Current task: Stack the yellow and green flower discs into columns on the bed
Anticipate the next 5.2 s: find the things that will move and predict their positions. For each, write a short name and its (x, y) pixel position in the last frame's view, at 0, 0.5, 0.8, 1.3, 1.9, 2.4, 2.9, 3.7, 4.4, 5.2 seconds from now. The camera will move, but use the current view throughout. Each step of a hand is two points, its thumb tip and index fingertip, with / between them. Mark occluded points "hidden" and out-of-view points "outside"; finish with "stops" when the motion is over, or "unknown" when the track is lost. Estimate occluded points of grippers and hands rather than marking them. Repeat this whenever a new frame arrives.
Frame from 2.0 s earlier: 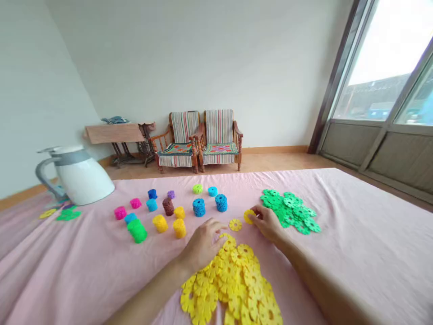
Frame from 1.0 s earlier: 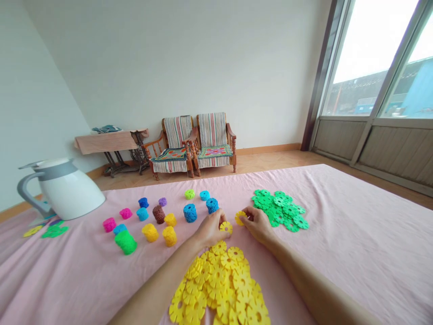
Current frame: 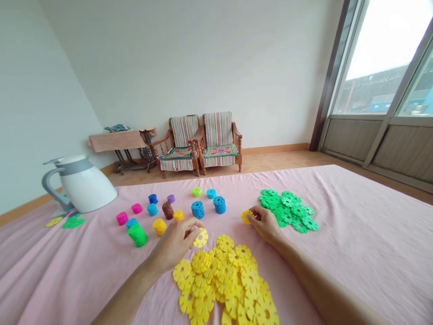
yellow flower disc: (200, 237) (163, 269) stops
yellow flower disc: (247, 217) (241, 219) (232, 225) (230, 227) (231, 225) (231, 226) (228, 225) (208, 231) (199, 236) (199, 236)
left hand: (200, 230)/(205, 232) (176, 246)/(177, 252) (208, 245)/(212, 252) (206, 248)/(211, 252) (205, 248)/(209, 256) (205, 248)/(208, 256) (204, 248)/(209, 255) (186, 237)/(194, 233) (151, 240)/(156, 236) (158, 242)/(164, 240)
right hand: (249, 216)/(248, 219) (243, 218)/(241, 218) (234, 222)/(232, 223) (233, 233)/(226, 217) (234, 230)/(229, 213) (234, 231)/(228, 213) (231, 230)/(225, 214) (211, 234)/(205, 222) (234, 249)/(221, 240) (224, 237)/(227, 234)

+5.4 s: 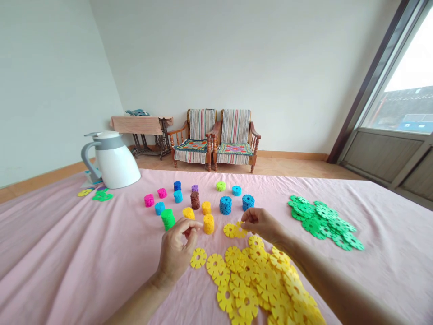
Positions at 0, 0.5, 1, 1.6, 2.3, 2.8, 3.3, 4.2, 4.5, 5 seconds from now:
yellow flower disc: (239, 230) (231, 231) (230, 230) (230, 230) (230, 230) hidden hidden hidden hidden hidden
yellow flower disc: hidden hidden (232, 256) (232, 256) (232, 247) (231, 230) (230, 230) hidden hidden hidden
yellow flower disc: hidden hidden hidden hidden hidden (234, 256) (233, 256) (232, 228) stops
right hand: (243, 226)/(244, 224) (237, 228)/(231, 221) (234, 239)/(222, 233) (240, 272)/(229, 253) (236, 254)/(231, 242) (233, 234)/(233, 226) (237, 270)/(230, 251) (233, 231)/(233, 224) (232, 234)/(232, 224) (235, 237)/(229, 221)

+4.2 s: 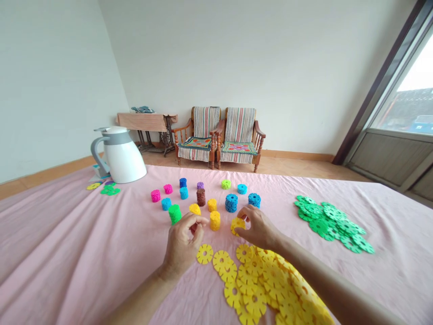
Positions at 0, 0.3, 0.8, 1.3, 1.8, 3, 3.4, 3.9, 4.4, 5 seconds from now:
yellow flower disc: hidden hidden (243, 253) (243, 253) (242, 246) (237, 226) (237, 226) (237, 226) hidden hidden
yellow flower disc: (221, 261) (221, 261) (221, 261) (221, 261) (221, 261) (219, 261) (219, 263) (219, 264) (236, 225) (237, 225)
left hand: (200, 226)/(207, 226) (200, 225)/(207, 226) (200, 226)/(207, 226) (200, 226)/(207, 226) (198, 225)/(207, 225) (200, 225)/(207, 225) (200, 225)/(207, 226) (200, 225)/(207, 226) (198, 244)/(205, 255) (214, 253)/(222, 257)
right hand: (239, 228)/(239, 222) (239, 231)/(238, 222) (241, 235)/(235, 218) (248, 270)/(242, 252) (246, 253)/(239, 242) (223, 272)/(222, 258) (222, 279)/(221, 259) (223, 283)/(221, 259) (239, 231)/(240, 220) (254, 222)/(256, 219)

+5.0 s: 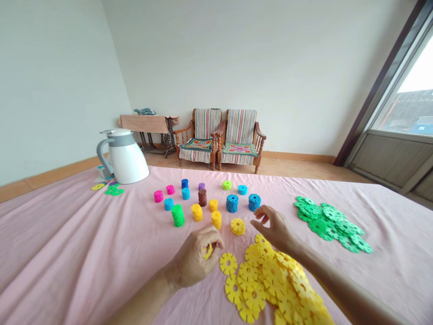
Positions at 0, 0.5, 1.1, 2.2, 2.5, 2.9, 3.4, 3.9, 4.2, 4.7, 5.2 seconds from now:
yellow flower disc: (228, 263) (231, 263) (242, 228) (250, 222) (250, 222) hidden hidden hidden hidden hidden hidden
yellow flower disc: hidden hidden hidden (263, 253) (258, 242) (246, 222) (254, 222) (254, 222) (254, 222) (254, 222) hidden
yellow flower disc: hidden hidden hidden hidden hidden hidden hidden (286, 269) (286, 264) (286, 272) (257, 225)
left hand: (215, 250)/(223, 255) (228, 277)/(242, 260) (237, 237)/(244, 228) (254, 264)/(258, 254) (249, 249)/(255, 241) (239, 227)/(244, 220) (268, 266)/(274, 251) (274, 283)/(283, 271) (272, 276)/(287, 260) (273, 289)/(282, 276) (250, 236)/(256, 227)
right hand: (254, 221)/(256, 218) (297, 244)/(295, 249) (307, 251)/(304, 255) stops

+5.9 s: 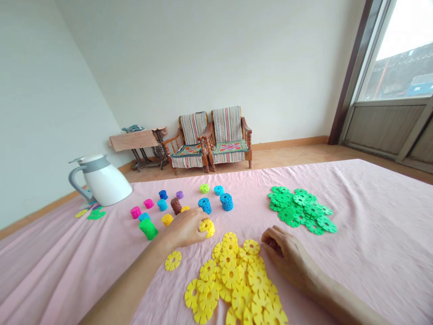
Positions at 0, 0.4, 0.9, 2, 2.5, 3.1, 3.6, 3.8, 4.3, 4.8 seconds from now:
yellow flower disc: (228, 260) (228, 260) (218, 242) (206, 225) (206, 225) hidden hidden hidden hidden hidden
yellow flower disc: hidden hidden (228, 259) (228, 259) (230, 258) (204, 223) (205, 225) (205, 223) (205, 223) hidden
yellow flower disc: hidden hidden hidden hidden hidden hidden (233, 247) (233, 247) (233, 248) (204, 222)
left hand: (203, 232)/(210, 226) (224, 285)/(234, 261) (213, 253)/(222, 238) (224, 273)/(228, 254) (225, 269)/(225, 263) (200, 229)/(201, 225) (204, 230)/(208, 223) (222, 248)/(230, 239) (232, 259)/(236, 246) (202, 229)/(208, 217)

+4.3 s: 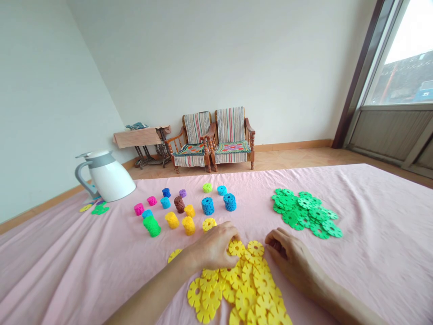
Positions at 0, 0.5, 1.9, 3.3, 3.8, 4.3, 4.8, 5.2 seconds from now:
yellow flower disc: (236, 248) (208, 221) (209, 223) hidden hidden hidden hidden hidden
yellow flower disc: hidden (233, 240) (238, 243) (208, 222) (209, 223) (209, 222) (209, 222) hidden
yellow flower disc: hidden hidden hidden (223, 247) (223, 247) (227, 252) (223, 251) (209, 220)
left hand: (235, 259)/(240, 246) (205, 228)/(211, 216) (235, 253)/(239, 244) (206, 229)/(211, 220) (208, 229)/(217, 222) (219, 255)/(222, 256) (222, 260)/(224, 249) (207, 224)/(210, 216)

